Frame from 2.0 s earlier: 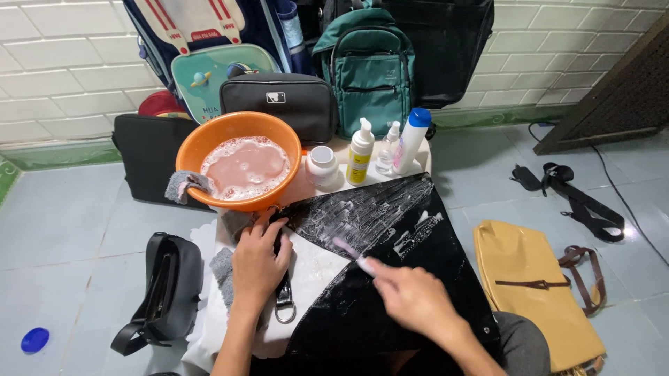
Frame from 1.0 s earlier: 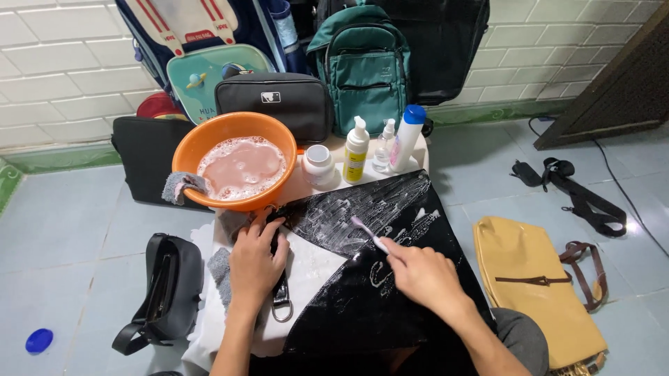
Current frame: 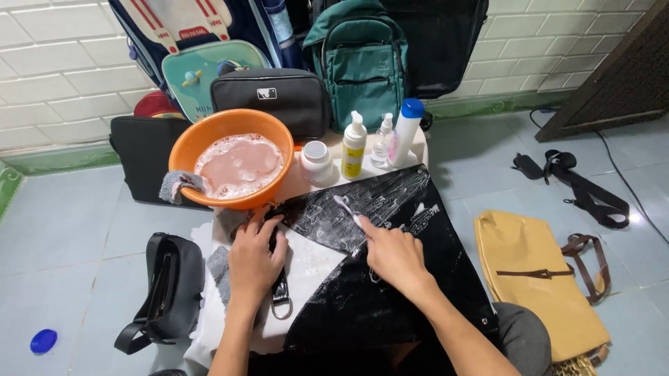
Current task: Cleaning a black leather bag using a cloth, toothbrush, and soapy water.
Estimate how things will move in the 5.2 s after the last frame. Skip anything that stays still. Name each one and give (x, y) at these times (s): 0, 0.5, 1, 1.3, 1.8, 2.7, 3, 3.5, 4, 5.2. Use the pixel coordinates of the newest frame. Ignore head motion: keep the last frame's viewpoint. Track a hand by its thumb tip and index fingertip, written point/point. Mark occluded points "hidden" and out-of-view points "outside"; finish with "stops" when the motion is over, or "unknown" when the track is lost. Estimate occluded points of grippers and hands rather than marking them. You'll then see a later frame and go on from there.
pink and white toothbrush: (354, 217) (375, 212) (349, 205) (364, 212) (409, 213) (392, 240) (398, 248) (421, 199) (427, 192) (373, 200)
right hand: (368, 248)/(351, 231) (386, 247)/(371, 229) (356, 242)/(343, 219) (380, 245)/(366, 232) (417, 247)/(410, 233) (422, 267)/(403, 246) (430, 275)/(412, 256) (432, 228)/(422, 214) (432, 216)/(431, 209) (390, 224)/(382, 212)

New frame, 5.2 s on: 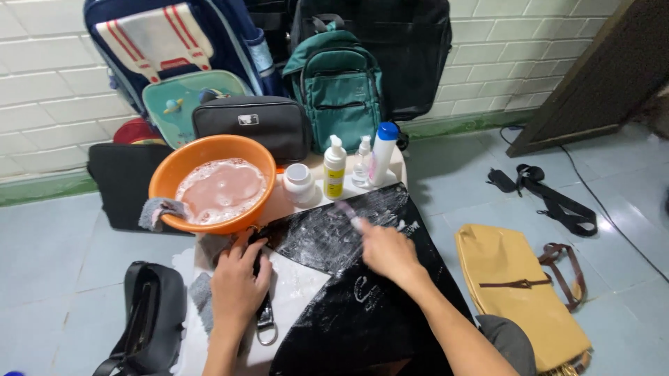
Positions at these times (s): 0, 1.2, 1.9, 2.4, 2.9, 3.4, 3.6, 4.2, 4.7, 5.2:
pink and white toothbrush: (354, 219) (370, 269) (428, 227) (429, 213) (427, 208) (429, 221) (435, 233) (445, 234) (420, 203) (441, 260)
right hand: (372, 243)/(364, 231) (403, 285)/(384, 266) (445, 252)/(430, 234) (463, 245)/(438, 220) (463, 232)/(438, 215) (467, 235)/(439, 223) (468, 243)/(443, 239) (469, 239)/(472, 248) (459, 222)/(428, 208) (481, 266)/(445, 257)

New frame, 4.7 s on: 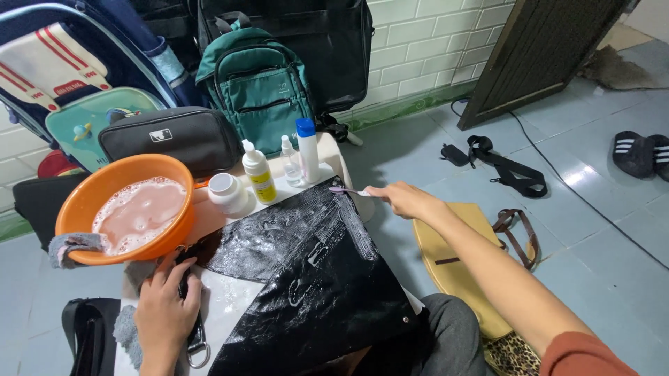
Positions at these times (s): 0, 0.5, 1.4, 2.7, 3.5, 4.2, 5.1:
pink and white toothbrush: (361, 192) (381, 247) (335, 296) (369, 240) (343, 243) (385, 225) (411, 265)
right hand: (400, 205)/(369, 196) (419, 247)/(385, 244) (374, 302)/(343, 284) (391, 275)/(367, 255) (368, 261)/(348, 247) (419, 239)/(391, 224) (445, 279)/(413, 263)

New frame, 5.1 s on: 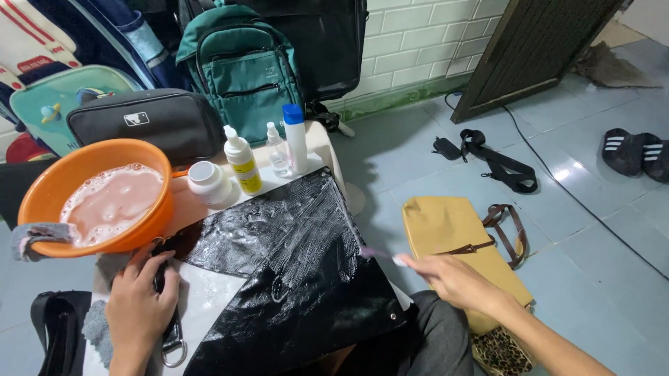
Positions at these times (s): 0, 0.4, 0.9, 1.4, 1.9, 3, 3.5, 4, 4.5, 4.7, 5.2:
pink and white toothbrush: (393, 258) (348, 289) (323, 318) (350, 303) (378, 311) (405, 269) (412, 287) (393, 281) (380, 298) (376, 290) (337, 307)
left hand: (169, 273)/(167, 256) (175, 272)/(171, 252) (328, 368)/(334, 366) (326, 339)/(344, 323) (343, 329)/(363, 314) (389, 328)/(389, 321) (389, 328)/(388, 317) (370, 337)/(378, 328) (332, 353)/(345, 331) (316, 357)/(332, 335) (292, 360)/(313, 336)
right hand: (427, 272)/(395, 256) (392, 300)/(360, 280) (364, 332)/(341, 301) (386, 329)/(366, 296) (415, 339)/(397, 302) (442, 266)/(411, 264) (451, 285)/(420, 284) (442, 297)/(399, 286) (408, 338)/(385, 309) (406, 336)/(382, 300) (378, 332)/(348, 303)

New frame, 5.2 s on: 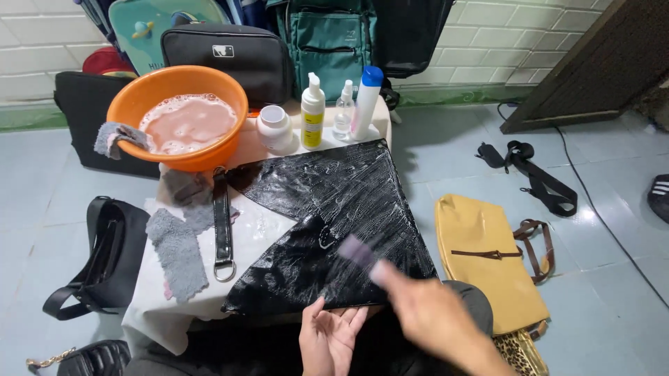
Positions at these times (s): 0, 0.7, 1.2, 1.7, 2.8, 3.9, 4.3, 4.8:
pink and white toothbrush: (372, 266) (351, 231) (344, 222) (314, 247) (283, 302) (318, 287) (302, 323) (413, 255)
left hand: (320, 302)/(342, 288) (266, 306)/(284, 289) (238, 306)/(247, 295) (240, 303)/(250, 298) (234, 303)/(249, 294) (241, 314)/(270, 296) (258, 312)/(280, 309) (316, 300)/(344, 284)
right hand: (407, 297)/(384, 265) (373, 270)/(357, 235) (366, 260)/(350, 226) (342, 283)/(329, 247) (326, 333)/(307, 292) (327, 342)/(323, 295) (329, 367)/(318, 325) (420, 291)/(415, 269)

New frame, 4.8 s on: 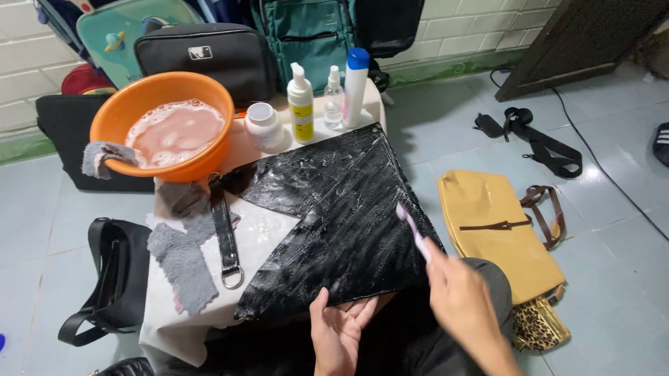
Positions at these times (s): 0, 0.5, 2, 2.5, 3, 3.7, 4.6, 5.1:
pink and white toothbrush: (417, 235) (403, 280) (402, 309) (402, 315) (413, 310) (420, 279) (360, 314) (354, 317)
left hand: (324, 291)/(351, 272) (344, 282)/(373, 268) (394, 267)/(431, 276) (369, 268)/(417, 274) (369, 270)/(413, 263) (343, 284)/(395, 276) (312, 297)/(342, 320) (275, 314)/(321, 294)
right hand: (429, 270)/(421, 248) (441, 313)/(422, 274) (417, 348)/(419, 310) (419, 345)/(419, 335) (427, 342)/(423, 340) (413, 321)/(424, 320) (381, 332)/(397, 325) (372, 336)/(384, 331)

